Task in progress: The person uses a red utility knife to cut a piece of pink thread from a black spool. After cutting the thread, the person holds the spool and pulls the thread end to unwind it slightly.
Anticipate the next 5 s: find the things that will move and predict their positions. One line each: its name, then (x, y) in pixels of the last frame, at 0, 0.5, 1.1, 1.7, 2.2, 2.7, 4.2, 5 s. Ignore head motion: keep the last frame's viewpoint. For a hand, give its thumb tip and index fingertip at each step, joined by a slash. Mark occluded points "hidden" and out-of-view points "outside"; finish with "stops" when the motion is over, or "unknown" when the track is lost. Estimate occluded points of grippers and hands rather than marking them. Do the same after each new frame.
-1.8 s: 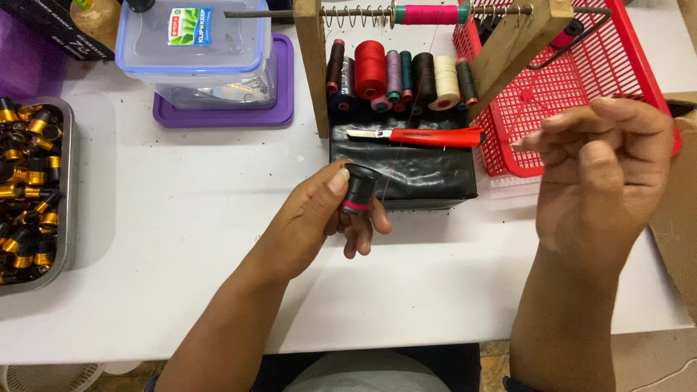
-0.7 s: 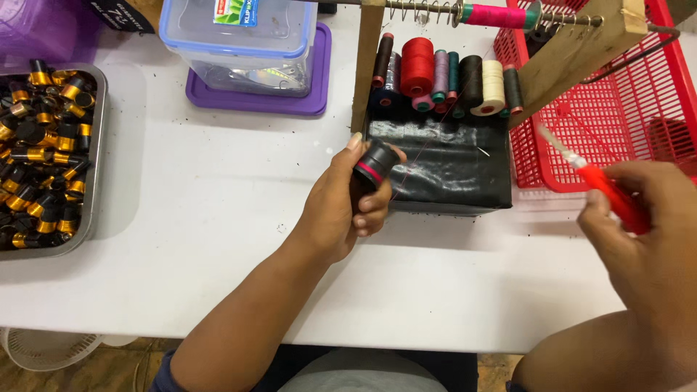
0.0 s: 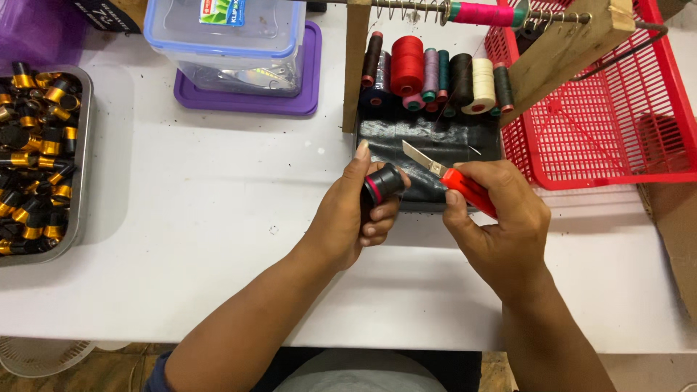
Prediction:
red utility knife: (460, 183) (439, 197) (438, 197) (435, 208) (436, 212) (443, 213) (462, 179) (441, 201)
black spool with pink band: (381, 185) (378, 186) (378, 186) (374, 198) (375, 202) (376, 205) (379, 191) (383, 197)
left hand: (363, 143)/(405, 185) (371, 151)/(406, 181) (372, 155)/(407, 184) (365, 168)/(389, 209) (366, 172)/(390, 209) (366, 175)/(390, 214) (365, 154)/(399, 197) (372, 160)/(384, 203)
right hand: (452, 188)/(460, 173) (429, 196)/(442, 186) (430, 196)/(444, 186) (425, 213)/(434, 188) (427, 219)/(436, 191) (432, 221)/(441, 193) (452, 183)/(458, 164) (426, 206)/(433, 185)

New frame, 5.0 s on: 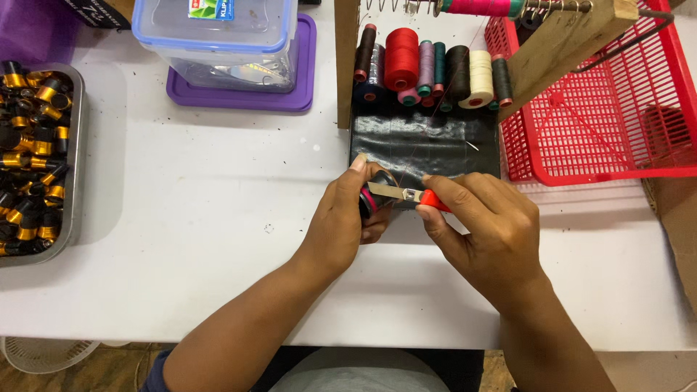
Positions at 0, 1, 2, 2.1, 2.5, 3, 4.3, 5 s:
red utility knife: (433, 199) (508, 164) (453, 221) (445, 219) (464, 208) (446, 224) (436, 200) (440, 207)
black spool with pink band: (377, 195) (363, 204) (391, 213) (395, 214) (420, 191) (397, 195) (381, 200) (382, 206)
left hand: (365, 157)/(378, 201) (352, 170)/(379, 217) (370, 151)/(420, 225) (374, 153)/(412, 228) (386, 175)/(422, 221) (381, 163)/(422, 193) (377, 164)/(414, 192) (382, 176)/(414, 208)
right hand: (421, 204)/(428, 182) (497, 167)/(498, 149) (407, 237)/(417, 181) (398, 242)/(403, 188) (412, 217)/(437, 195) (411, 227)/(427, 212) (416, 200)/(427, 190) (419, 209)/(432, 195)

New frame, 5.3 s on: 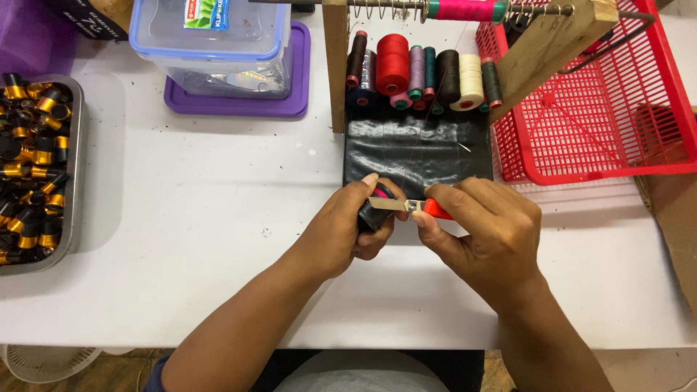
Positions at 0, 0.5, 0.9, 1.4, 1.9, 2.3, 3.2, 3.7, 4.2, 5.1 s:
red utility knife: (435, 208) (505, 174) (443, 194) (431, 201) (430, 203) (430, 203) (469, 177) (586, 148) (503, 144) (427, 159)
black spool with pink band: (376, 208) (357, 190) (370, 196) (374, 204) (375, 204) (375, 205) (377, 211) (359, 191) (266, 157) (317, 192)
left hand: (375, 180)/(406, 210) (353, 161)/(382, 199) (365, 165)/(397, 204) (369, 170)/(395, 206) (369, 170)/(397, 204) (370, 171)/(398, 206) (375, 174)/(402, 219) (348, 154)/(386, 195) (232, 125)/(296, 147) (272, 174)/(346, 178)
right hand: (412, 209)/(427, 198) (493, 169)/(492, 168) (429, 194)/(437, 189) (413, 203)/(428, 192) (410, 206)/(423, 193) (410, 206)/(425, 193) (450, 177)/(459, 169) (574, 148)/(596, 137) (509, 159)/(508, 144) (441, 167)/(438, 148)

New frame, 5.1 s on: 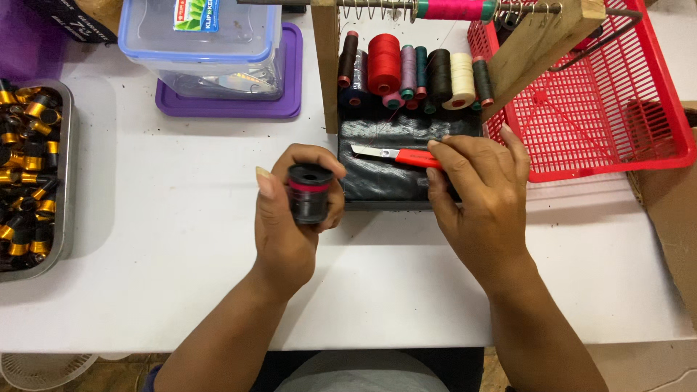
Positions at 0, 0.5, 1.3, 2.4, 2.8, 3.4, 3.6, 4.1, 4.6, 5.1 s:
black spool with pink band: (309, 194) (386, 188) (457, 167) (404, 211) (401, 210) (405, 214) (415, 219) (512, 155) (500, 142) (432, 174)
pink thread strand: hidden hidden hidden hidden hidden hidden hidden (448, 188) (440, 195) (409, 197)
left hand: (263, 176)/(338, 178) (373, 189)/(387, 164) (405, 205)/(408, 210) (376, 191)/(374, 194) (376, 190)/(377, 191) (380, 189)/(380, 190) (379, 190)/(382, 190) (404, 216)/(408, 198) (410, 227)/(413, 225) (388, 224)/(389, 230)
right hand: (434, 166)/(431, 147) (381, 230)/(417, 187) (466, 187)/(476, 159) (419, 217)/(412, 194) (414, 227)/(405, 200) (423, 228)/(414, 211) (434, 231)/(427, 213) (546, 161)/(540, 144) (522, 145)/(522, 130) (441, 183)/(449, 159)

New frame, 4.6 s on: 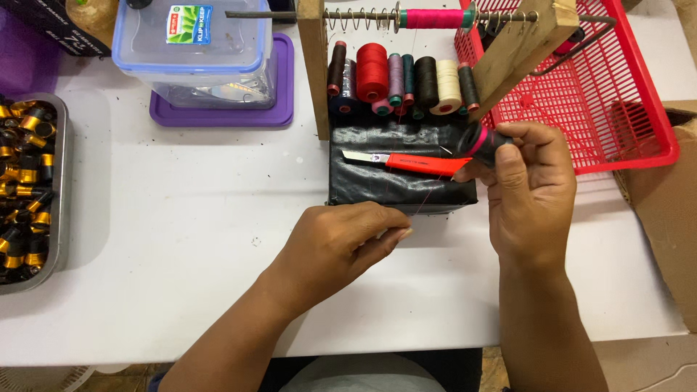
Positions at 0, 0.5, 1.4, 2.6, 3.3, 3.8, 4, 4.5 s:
black spool with pink band: (486, 145) (422, 177) (394, 216) (511, 194) (494, 148) (485, 147) stops
pink thread strand: (429, 197) (399, 200) (367, 196) (437, 193) (431, 198) stops
left hand: (401, 229)/(404, 227) (378, 226)/(379, 232) (346, 183)/(348, 186) (387, 212)/(389, 193) (403, 234)/(405, 230) stops
right hand: (506, 147)/(507, 132) (430, 186)/(437, 162) (400, 225)/(399, 206) (549, 192)/(528, 172) (522, 147)/(514, 138) (510, 153)/(510, 139) (505, 152)/(505, 138) (504, 152)/(503, 139)

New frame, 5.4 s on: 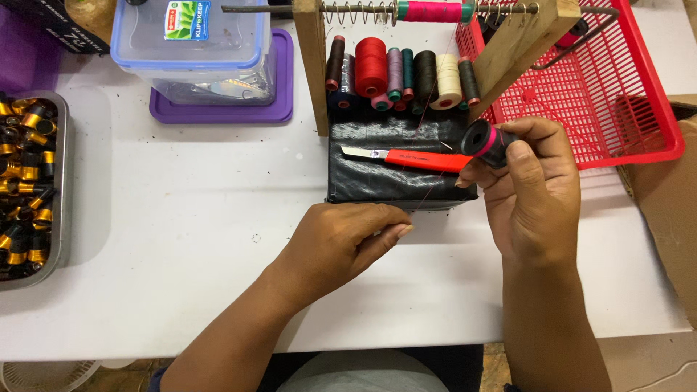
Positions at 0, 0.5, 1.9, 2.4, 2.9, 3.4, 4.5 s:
black spool with pink band: (488, 144) (499, 146) (418, 207) (419, 233) (458, 241) (476, 156) (408, 226)
pink thread strand: (429, 194) (432, 194) (385, 197) (383, 211) (412, 215) (430, 198) (384, 205)
left hand: (403, 227)/(406, 224) (404, 226)/(404, 223) (362, 203)/(363, 206) (361, 192)/(363, 194) (376, 205)/(377, 203) (402, 246)/(408, 234) (366, 199)/(370, 200)
right hand: (514, 147)/(512, 133) (532, 140)/(526, 129) (427, 210)/(424, 189) (432, 243)/(424, 219) (488, 238)/(468, 219) (502, 156)/(502, 145) (419, 239)/(420, 211)

